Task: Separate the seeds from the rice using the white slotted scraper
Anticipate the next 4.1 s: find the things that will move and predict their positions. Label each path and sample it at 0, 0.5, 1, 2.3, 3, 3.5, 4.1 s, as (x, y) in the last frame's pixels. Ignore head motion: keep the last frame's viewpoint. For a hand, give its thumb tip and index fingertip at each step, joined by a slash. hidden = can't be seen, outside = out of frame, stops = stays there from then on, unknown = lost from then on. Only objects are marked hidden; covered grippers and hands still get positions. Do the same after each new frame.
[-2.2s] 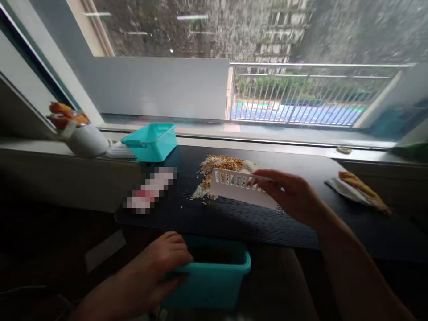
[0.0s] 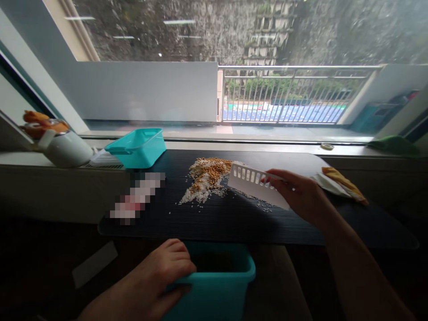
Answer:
white slotted scraper: (259, 185) (257, 201) (251, 210) (245, 192) (207, 215) (214, 216) (248, 193)
teal plastic bin: (211, 279) (210, 280) (209, 280) (209, 279) (180, 276) (189, 277) (204, 284)
left hand: (185, 285)/(189, 294) (185, 284)/(188, 293) (183, 286)/(187, 292) (185, 283)/(189, 289) (157, 280)/(160, 285) (169, 282)/(169, 289) (181, 289)/(188, 292)
right hand: (271, 179)/(265, 174) (279, 198)/(268, 190) (275, 204)/(263, 197) (259, 185)/(252, 178) (226, 209)/(213, 205) (230, 206)/(221, 199) (261, 184)/(255, 174)

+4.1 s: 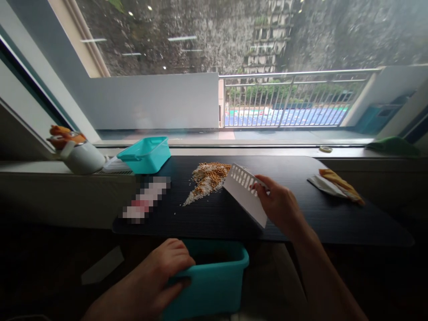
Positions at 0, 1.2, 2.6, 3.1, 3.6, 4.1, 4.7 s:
white slotted scraper: (246, 193) (211, 223) (226, 191) (224, 192) (222, 194) (220, 195) (225, 199)
teal plastic bin: (206, 276) (193, 268) stops
left hand: (185, 280)/(192, 283) (161, 286)/(168, 285) (163, 279)/(170, 277) (165, 278)/(171, 275) stops
right hand: (257, 185)/(253, 176) (223, 223)/(219, 223) (235, 193)/(233, 194) (234, 194)/(233, 195) (231, 196)/(230, 198) (230, 196)/(228, 198) (235, 202)/(232, 201)

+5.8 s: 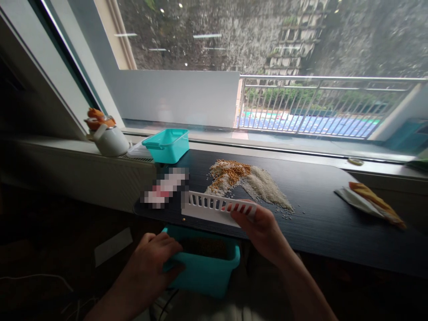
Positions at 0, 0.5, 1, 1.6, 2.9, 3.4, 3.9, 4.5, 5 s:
white slotted scraper: (217, 209) (249, 194) (244, 185) (241, 187) (228, 197) (232, 221) (258, 184) (259, 194) (249, 207)
teal plastic bin: (201, 261) (203, 260) (208, 262) (209, 262) (208, 263) (205, 262) (208, 262) (213, 263) (212, 264)
left hand: (177, 263)/(181, 260) (177, 264)/(183, 262) (183, 263)/(188, 260) (183, 262)/(189, 260) (183, 262)/(187, 262) (180, 260)/(184, 258) (185, 260)/(190, 260) (187, 264)/(193, 262) (188, 262)/(192, 260)
right hand: (233, 212)/(228, 211) (260, 201)/(256, 199) (255, 186)/(252, 189) (254, 187)/(250, 190) (242, 195)/(239, 199) (249, 222)/(241, 222) (268, 183)/(265, 184) (272, 195)/(268, 194) (266, 209)/(258, 207)

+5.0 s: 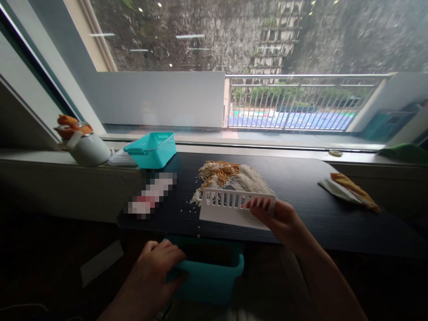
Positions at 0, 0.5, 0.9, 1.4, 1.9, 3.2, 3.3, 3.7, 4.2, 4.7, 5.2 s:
white slotted scraper: (237, 208) (233, 179) (230, 184) (234, 184) (232, 186) (205, 212) (203, 219) (187, 209) (207, 206) (245, 196) (235, 187)
teal plastic bin: (205, 269) (206, 269) (206, 268) (206, 269) (206, 269) (188, 268) (186, 268) (175, 267) (173, 265) (201, 271) (204, 270)
left hand: (179, 272)/(183, 269) (179, 273)/(184, 272) (179, 272)/(184, 272) (180, 271)/(185, 271) (179, 271)/(185, 272) (161, 273)/(167, 269) (159, 273)/(164, 268) (151, 273)/(155, 266) (151, 269)/(156, 262) (174, 272)/(180, 270) (174, 271)/(181, 272)
right hand: (253, 208)/(246, 207) (241, 176)/(239, 179) (240, 181)/(238, 183) (245, 182)/(241, 181) (243, 182)/(240, 181) (217, 211)/(212, 211) (219, 218)/(212, 218) (200, 209)/(196, 211) (215, 208)/(211, 206) (252, 195)/(250, 191) (243, 185)/(240, 184)

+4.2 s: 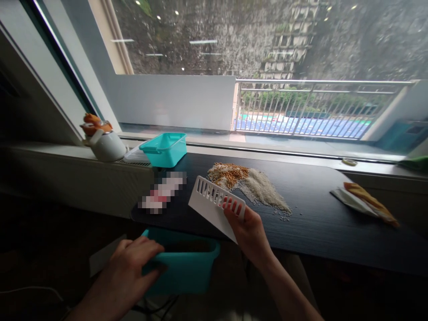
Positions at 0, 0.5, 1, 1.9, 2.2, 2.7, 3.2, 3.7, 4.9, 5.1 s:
white slotted scraper: (216, 206) (254, 199) (245, 189) (240, 185) (234, 187) (232, 199) (261, 181) (251, 185) (255, 196) (252, 200)
teal plastic bin: (180, 261) (207, 270) (210, 270) (213, 270) (212, 269) (213, 269) (212, 270) (215, 270) stops
left hand: (160, 263)/(165, 257) (182, 268)/(188, 267) (181, 267)/(188, 269) (184, 266)/(188, 269) (185, 266)/(189, 268) (184, 266)/(188, 268) (186, 267)/(192, 268) (189, 268)/(197, 263) stops
right hand: (225, 209)/(220, 207) (262, 199)/(259, 195) (253, 188)/(250, 187) (251, 183)/(248, 183) (244, 185)/(241, 186) (244, 197)/(240, 198) (269, 178)/(267, 178) (261, 183)/(257, 182) (268, 194)/(264, 192) (266, 198)/(261, 196)

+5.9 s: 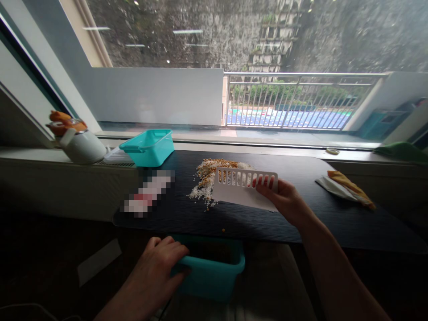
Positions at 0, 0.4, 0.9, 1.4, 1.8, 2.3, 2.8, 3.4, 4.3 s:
white slotted scraper: (245, 188) (239, 198) (250, 221) (242, 190) (239, 189) (227, 198) (250, 185) (245, 181) (241, 186)
teal plastic bin: (207, 267) (208, 267) (209, 267) (208, 267) (207, 267) (208, 267) (203, 269) stops
left hand: (181, 267)/(187, 266) (181, 268)/(186, 268) (180, 268)/(188, 265) (181, 268)/(186, 268) (181, 270)/(185, 270) (182, 269)/(187, 268) (175, 270)/(177, 273) (170, 267)/(173, 271) (172, 267)/(175, 270)
right hand: (257, 186)/(253, 184) (252, 196)/(247, 194) (267, 217)/(259, 215) (253, 187)/(250, 184) (250, 185)/(246, 182) (240, 194)/(235, 192) (262, 183)/(259, 181) (255, 177)/(251, 175) (253, 182)/(249, 181)

